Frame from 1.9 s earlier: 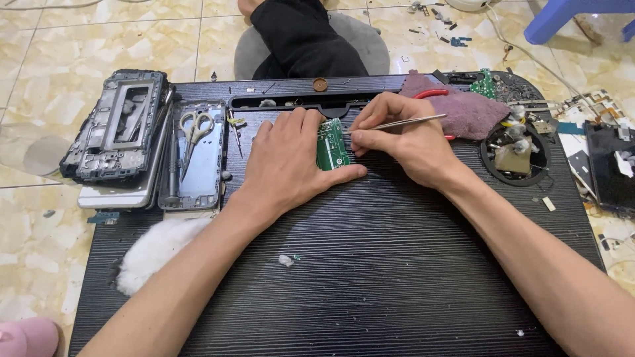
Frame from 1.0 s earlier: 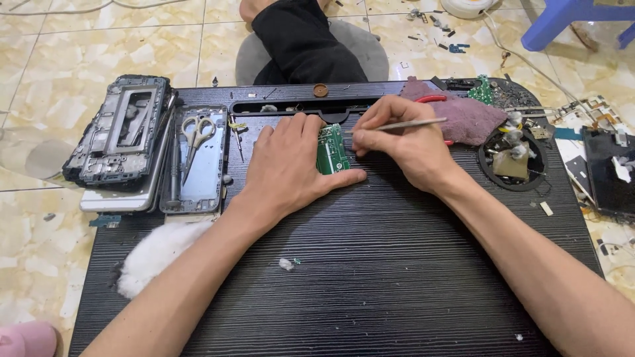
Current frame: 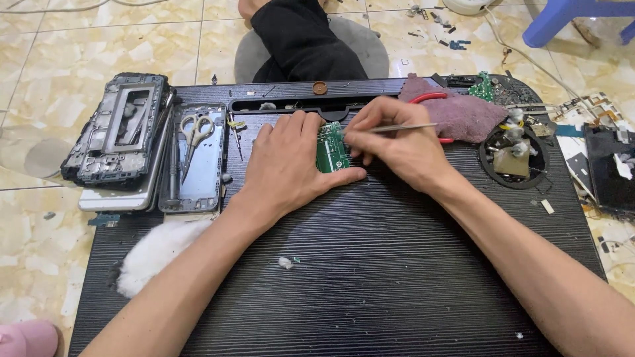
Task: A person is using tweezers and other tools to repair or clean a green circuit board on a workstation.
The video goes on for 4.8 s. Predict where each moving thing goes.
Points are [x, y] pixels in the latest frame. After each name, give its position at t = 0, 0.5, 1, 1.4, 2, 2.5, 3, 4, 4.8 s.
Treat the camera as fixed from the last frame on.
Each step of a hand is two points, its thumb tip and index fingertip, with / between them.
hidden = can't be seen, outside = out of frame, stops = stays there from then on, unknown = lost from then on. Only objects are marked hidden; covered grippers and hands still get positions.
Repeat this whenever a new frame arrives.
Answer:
left hand: [365, 172]/[319, 134] [365, 173]/[320, 132] [364, 172]/[319, 134] [365, 175]/[320, 130] [352, 175]/[316, 123] [352, 172]/[315, 124] [355, 168]/[313, 127] stops

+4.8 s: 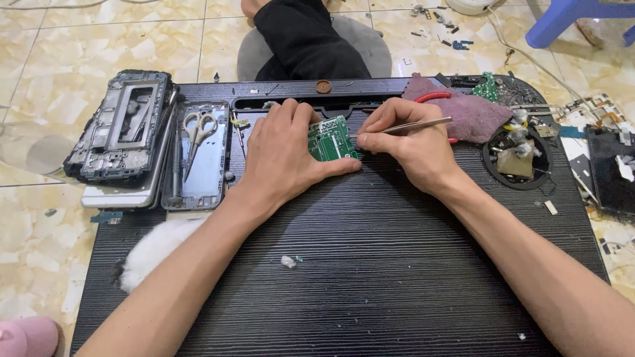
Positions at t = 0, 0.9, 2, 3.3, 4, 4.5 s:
green circuit board: [328, 141] [328, 140] [329, 140] [320, 119] [288, 104] [294, 121]
metal tweezers: [404, 127] [400, 129] [401, 131] [417, 119] [451, 112] [419, 114]
red-handled pliers: [425, 109] [425, 109] [425, 109] [425, 109] [405, 115] [390, 118]
left hand: [359, 163]/[314, 125] [359, 163]/[316, 125] [358, 163]/[316, 125] [326, 113]/[328, 95] [269, 90]/[275, 75] [270, 110]/[286, 101]
right hand: [356, 140]/[372, 139] [353, 140]/[366, 139] [354, 143]/[368, 142] [366, 122]/[384, 123] [412, 120]/[429, 101] [398, 129]/[397, 107]

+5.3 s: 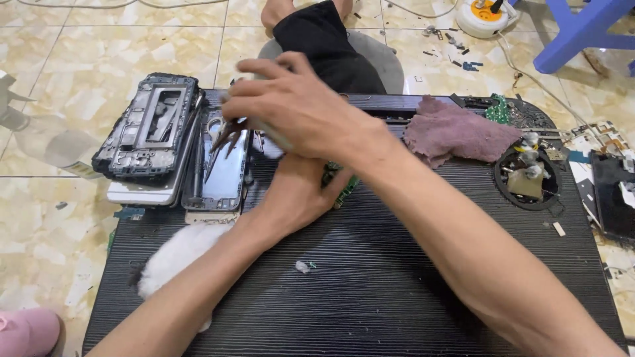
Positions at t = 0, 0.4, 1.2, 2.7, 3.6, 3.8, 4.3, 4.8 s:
green circuit board: [335, 182] [340, 180] [265, 69] [270, 68] [258, 67] [274, 81] [286, 87] [353, 129]
metal tweezers: [273, 134] [337, 125] [306, 206] [420, 319] [330, 188] [317, 170] [454, 166] [453, 150]
red-handled pliers: [234, 127] [232, 154] stops
purple cloth: [456, 133] [456, 133] [313, 182] [370, 260] [310, 148] [329, 144] [465, 158] [494, 157]
left hand: [351, 165]/[342, 145] [329, 166]/[322, 164] [259, 74]/[245, 55] [270, 73]/[252, 51] [255, 68]/[242, 51] [268, 82]/[258, 62] [282, 92]/[268, 64] [343, 123]/[329, 87]
right hand: [247, 122]/[225, 118] [304, 108]/[301, 96] [291, 204]/[287, 203] [372, 285]/[355, 278] [267, 172]/[277, 161] [296, 155]/[298, 142] [440, 167]/[436, 151] [441, 151]/[438, 131]

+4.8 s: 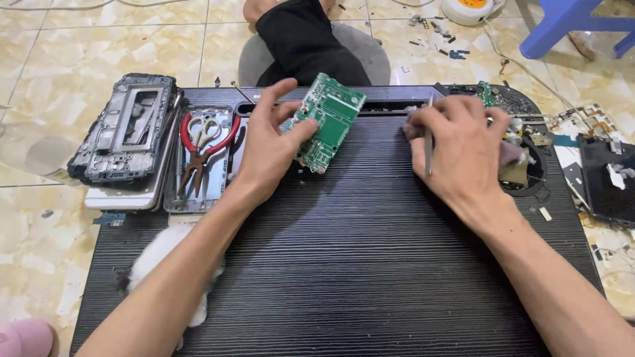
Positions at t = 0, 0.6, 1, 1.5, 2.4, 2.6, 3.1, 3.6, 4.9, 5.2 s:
green circuit board: [325, 123] [331, 135] [336, 139] [321, 128] [310, 130] [311, 133] [313, 132] [308, 135] stops
metal tweezers: [429, 139] [409, 127] [398, 126] [406, 112] [388, 118] [386, 120] [389, 119] [384, 127] [379, 137] [374, 140]
left hand: [314, 117]/[299, 82] [339, 144]/[330, 97] [336, 135]/[325, 95] [310, 107]/[297, 92] [299, 113]/[278, 105] [296, 112]/[278, 103] [296, 109]/[278, 102] [288, 115]/[271, 102] [289, 110]/[274, 100] [290, 109]/[274, 100]
right hand: [417, 140]/[413, 120] [372, 112]/[377, 114] [361, 122]/[368, 113] [375, 107]/[373, 90] [351, 125]/[358, 111] [346, 130]/[355, 116] [347, 127]/[357, 114] [342, 135]/[351, 123] [342, 137]/[352, 130] [340, 138]/[348, 133]

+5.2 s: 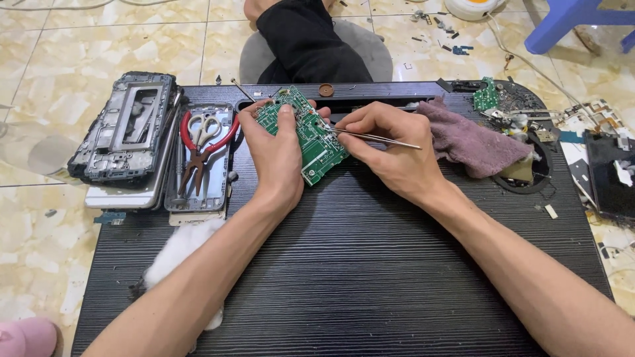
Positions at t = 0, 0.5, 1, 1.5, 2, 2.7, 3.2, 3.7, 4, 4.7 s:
green circuit board: [306, 134] [319, 138] [305, 135] stops
metal tweezers: [373, 138] [400, 117] [378, 132] [379, 131] [388, 120] [382, 129] [359, 165] [389, 119] [380, 128] [371, 145]
left hand: [288, 107]/[271, 97] [301, 113]/[286, 102] [285, 111]/[268, 103] [290, 113]/[273, 103] [291, 110]/[278, 99] [292, 109]/[277, 99] [283, 115]/[270, 107] [293, 110]/[280, 100] [292, 109]/[278, 100] [283, 115]/[271, 107]
right hand: [339, 136]/[346, 131] [368, 108]/[382, 117] [337, 133]/[350, 124] [341, 128]/[354, 124] [347, 118]/[360, 121] [341, 127]/[353, 125] [331, 137]/[335, 153] [349, 116]/[365, 120] [338, 128]/[353, 123] [331, 139]/[343, 142]

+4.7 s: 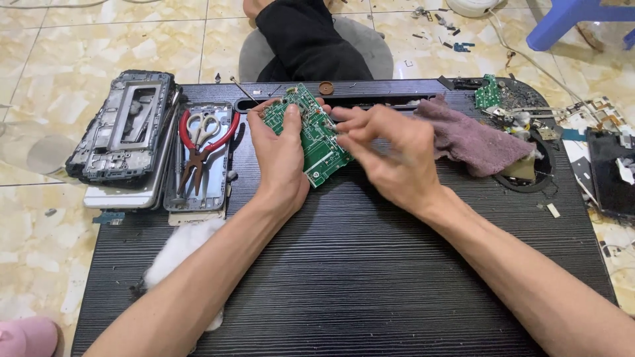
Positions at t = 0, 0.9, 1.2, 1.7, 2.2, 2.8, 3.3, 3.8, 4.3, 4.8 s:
metal tweezers: [372, 145] [387, 129] [385, 133] [378, 147] [376, 146] [380, 139] [387, 127] [384, 134] [393, 124] [371, 155]
left hand: [283, 114]/[271, 105] [295, 106]/[281, 97] [296, 109]/[281, 100] [287, 109]/[274, 102] [287, 111]/[274, 104] [283, 114]/[269, 107] [289, 110]/[275, 103] [285, 114]/[273, 109] [286, 115]/[272, 109] [280, 114]/[267, 108]
right hand: [332, 138]/[344, 142] [341, 127]/[360, 125] [344, 126]/[362, 127] [343, 127]/[356, 131] [341, 127]/[352, 132] [345, 121]/[355, 127] [349, 116]/[366, 120] [346, 119]/[361, 122] [355, 114]/[366, 119] [336, 137]/[344, 144]

